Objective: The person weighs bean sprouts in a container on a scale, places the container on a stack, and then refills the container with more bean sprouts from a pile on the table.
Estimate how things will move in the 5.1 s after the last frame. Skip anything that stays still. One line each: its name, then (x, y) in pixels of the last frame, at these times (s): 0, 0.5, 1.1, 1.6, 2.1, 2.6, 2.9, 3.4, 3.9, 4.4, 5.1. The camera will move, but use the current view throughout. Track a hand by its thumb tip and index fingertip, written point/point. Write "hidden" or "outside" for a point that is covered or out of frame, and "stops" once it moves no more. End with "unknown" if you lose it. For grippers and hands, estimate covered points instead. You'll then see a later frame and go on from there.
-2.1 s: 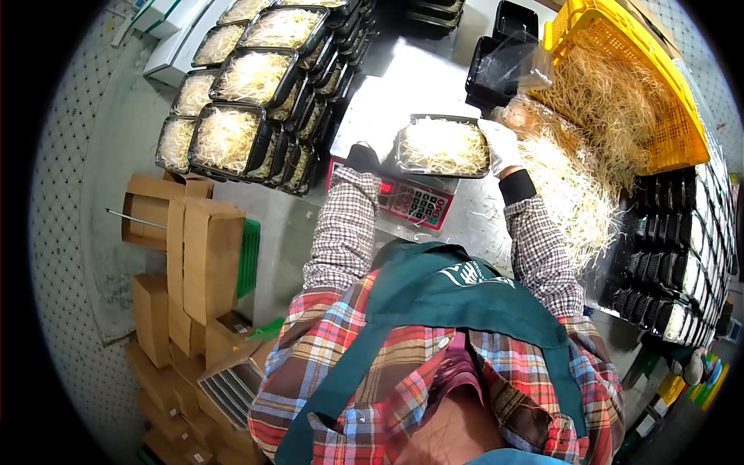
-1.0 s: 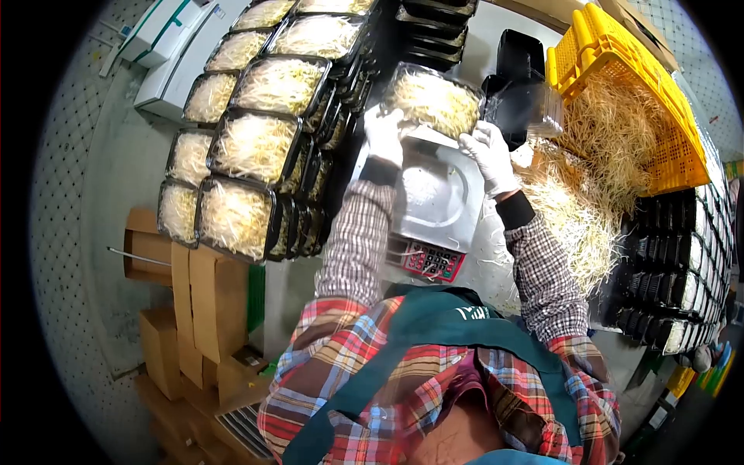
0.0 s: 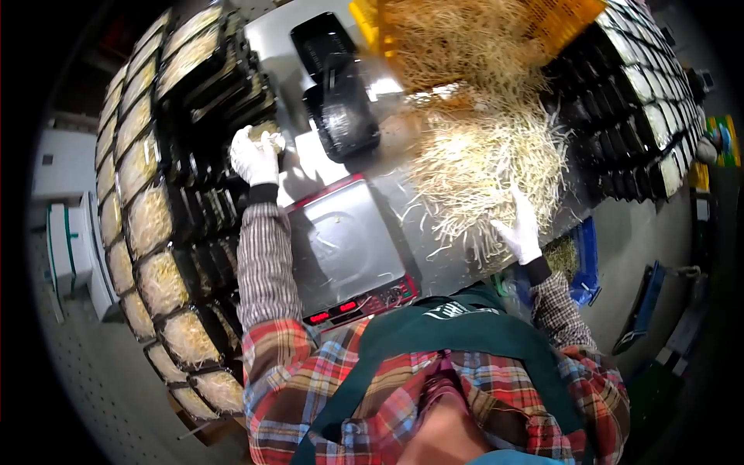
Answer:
black plastic tray: hidden hidden hidden hidden hidden hidden hidden hidden hidden (292, 66) (399, 222)
handful of bean sprouts: hidden (460, 156) (456, 164) (455, 169) (507, 140) (435, 182) (430, 197) (428, 182) (466, 141) (529, 150) (396, 236)
left hand: (275, 137)/(257, 128) (443, 177)/(438, 127) (434, 179)/(427, 152) (438, 183)/(432, 175) (440, 189)/(428, 173) (437, 216)/(436, 212) (447, 210)/(447, 210) (296, 44)/(282, 35) (295, 27)/(287, 21) (213, 76)/(207, 54) (383, 236)/(369, 214)
right hand: (493, 222)/(513, 185) (475, 176)/(464, 123) (484, 170)/(464, 137) (485, 174)/(472, 163) (520, 150)/(506, 132) (451, 194)/(428, 142) (454, 215)/(431, 169) (450, 191)/(428, 157) (475, 158)/(466, 138) (545, 173)/(526, 152) (409, 231)/(375, 212)

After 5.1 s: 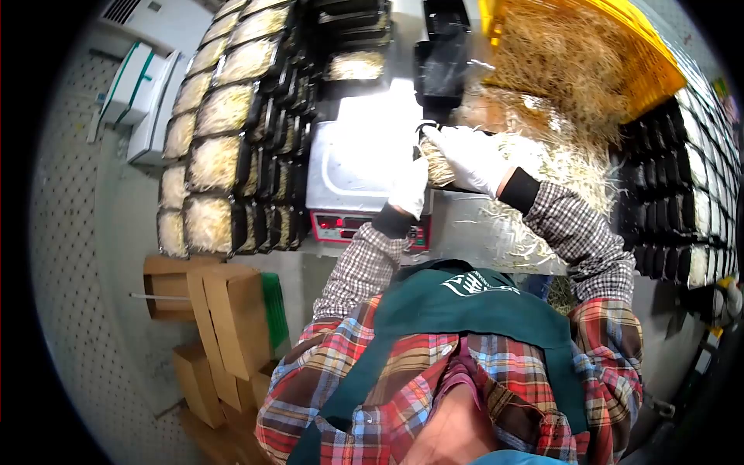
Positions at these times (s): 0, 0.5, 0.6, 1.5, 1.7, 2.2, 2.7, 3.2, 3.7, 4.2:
black plastic tray: (448, 157) (403, 167) (400, 170) (401, 170) (401, 170) (401, 170) (399, 159) stops
handful of bean sprouts: (442, 158) (390, 172) (387, 174) (412, 169) (406, 172) (403, 170) (409, 160) (395, 163) stops
left hand: (429, 162)/(427, 142) (392, 190)/(371, 146) (386, 190)/(367, 146) (403, 165)/(405, 148) (375, 167)/(375, 149) (406, 181)/(399, 148) (405, 170)/(398, 143) (491, 150)/(469, 126) (582, 114)/(573, 103) (595, 82)/(585, 90)
right hand: (453, 164)/(434, 132) (398, 184)/(373, 153) (404, 180)/(376, 151) (467, 136)/(465, 132) (446, 137)/(437, 123) (407, 171)/(400, 148) (465, 221)/(468, 191) (550, 201)/(555, 179) (596, 108)/(625, 100) (597, 96)/(598, 92)

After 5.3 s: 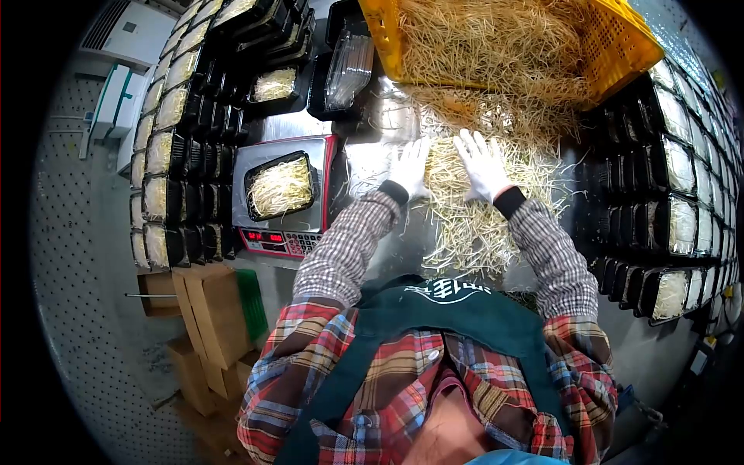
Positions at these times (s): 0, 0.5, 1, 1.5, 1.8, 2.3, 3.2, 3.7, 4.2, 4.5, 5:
black plastic tray: (280, 186) (280, 186) (280, 186) (280, 186) (280, 186) (280, 186) (280, 186) (278, 188) (303, 178) (292, 182) (312, 175)
handful of bean sprouts: (448, 169) (462, 159) (421, 179) (476, 165) (421, 156) (430, 162) (401, 167) (401, 157) (262, 186) (266, 192) (290, 180)
left hand: (429, 186)/(424, 140) (400, 173)/(403, 161) (417, 189)/(410, 165) (420, 194)/(424, 186) (408, 181)/(401, 142) (412, 162)/(409, 159) (391, 217)/(391, 209) (281, 222)/(277, 209) (237, 186)/(241, 168) (276, 207)/(251, 171) (296, 194)/(290, 163)
right hand: (467, 200)/(459, 139) (484, 162)/(479, 148) (442, 191)/(429, 155) (499, 166)/(495, 155) (440, 167)/(432, 138) (454, 163)/(450, 159) (415, 167)/(408, 127) (418, 160)/(413, 136) (281, 185)/(262, 158) (279, 197)/(256, 168) (294, 172)/(301, 165)

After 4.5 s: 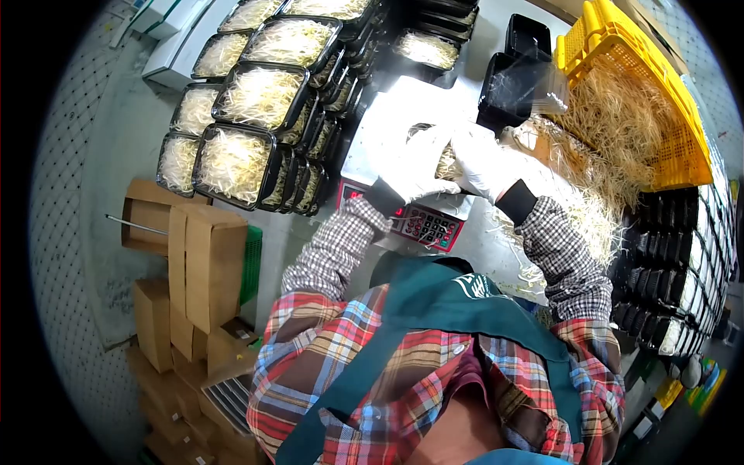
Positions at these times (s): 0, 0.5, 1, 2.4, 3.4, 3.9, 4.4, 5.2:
handful of bean sprouts: (448, 160) (466, 159) (466, 168) (454, 167) (470, 170) (452, 172) (466, 168) (454, 168)
left hand: (455, 181)/(446, 131) (456, 174)/(461, 140) (436, 170)/(451, 130) (430, 141)/(434, 126) (459, 163)/(466, 134) (456, 175)/(456, 132) (455, 180)/(457, 136) (421, 163)/(424, 120)
right hand: (453, 171)/(449, 129) (494, 156)/(496, 152) (555, 202)/(558, 165) (533, 187)/(542, 150) (553, 198)/(553, 178) (461, 180)/(463, 146) (537, 193)/(539, 177) (570, 211)/(582, 189)

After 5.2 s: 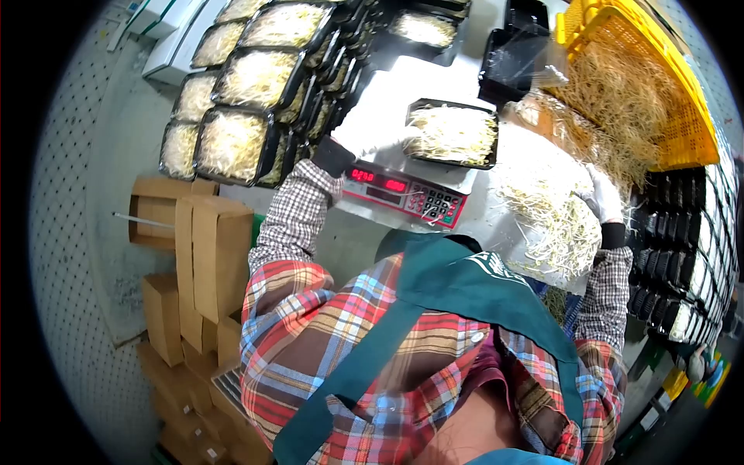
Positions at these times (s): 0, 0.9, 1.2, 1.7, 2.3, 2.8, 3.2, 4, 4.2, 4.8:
black plastic tray: (451, 134) (452, 137) (452, 137) (452, 137) (452, 137) (446, 137) (450, 138) (448, 143) (447, 93) (421, 12)
clear plastic lid: hidden hidden hidden (535, 64) (534, 48) (444, 136) (450, 137) (448, 142) (447, 92) (421, 11)
handful of bean sprouts: (451, 134) (463, 136) (467, 135) (467, 135) (467, 135) (447, 137) (451, 138) (448, 143) (447, 92) (421, 11)
left hand: (420, 134)/(421, 92) (456, 140)/(461, 117) (457, 137)/(464, 122) (527, 63)/(512, 56) (527, 28)/(521, 20) (411, 105)/(408, 91) (412, 105)/(407, 89) (409, 154)/(406, 148) (399, 115)/(390, 104) (423, 98)/(430, 93)
right hand: (576, 185)/(588, 163) (480, 136)/(477, 120) (537, 159)/(530, 143) (539, 167)/(537, 165) (589, 153)/(629, 132) (489, 112)/(487, 97) (488, 113)/(485, 115) (483, 164)/(487, 161) (484, 114)/(485, 113) (478, 71)/(478, 61)

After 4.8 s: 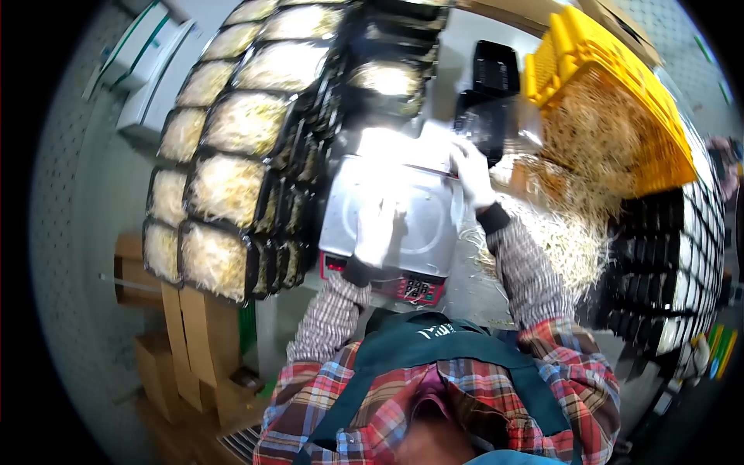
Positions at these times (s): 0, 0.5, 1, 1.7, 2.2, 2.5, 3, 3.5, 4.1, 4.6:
black plastic tray: (495, 67) (500, 67) (477, 54) (391, 211) stops
handful of bean sprouts: hidden hidden hidden hidden (611, 181) (607, 211) (595, 231) (587, 226) (607, 207) (547, 202)
left hand: (395, 196)/(402, 188) (493, 93)/(494, 86) (515, 108)/(504, 96) (595, 217)/(603, 177) (603, 180)/(607, 166) (596, 211)/(601, 185) (577, 241)/(595, 208) (571, 222)/(576, 203) (553, 191)/(551, 171) (531, 218)/(535, 185)
right hand: (449, 151)/(449, 138) (551, 336)/(564, 329) (589, 269)/(613, 278) (622, 184)/(616, 164) (618, 177)/(616, 165) (617, 221)/(618, 191) (594, 261)/(609, 219) (595, 241)/(603, 207) (615, 222)/(621, 195) (558, 223)/(563, 185)

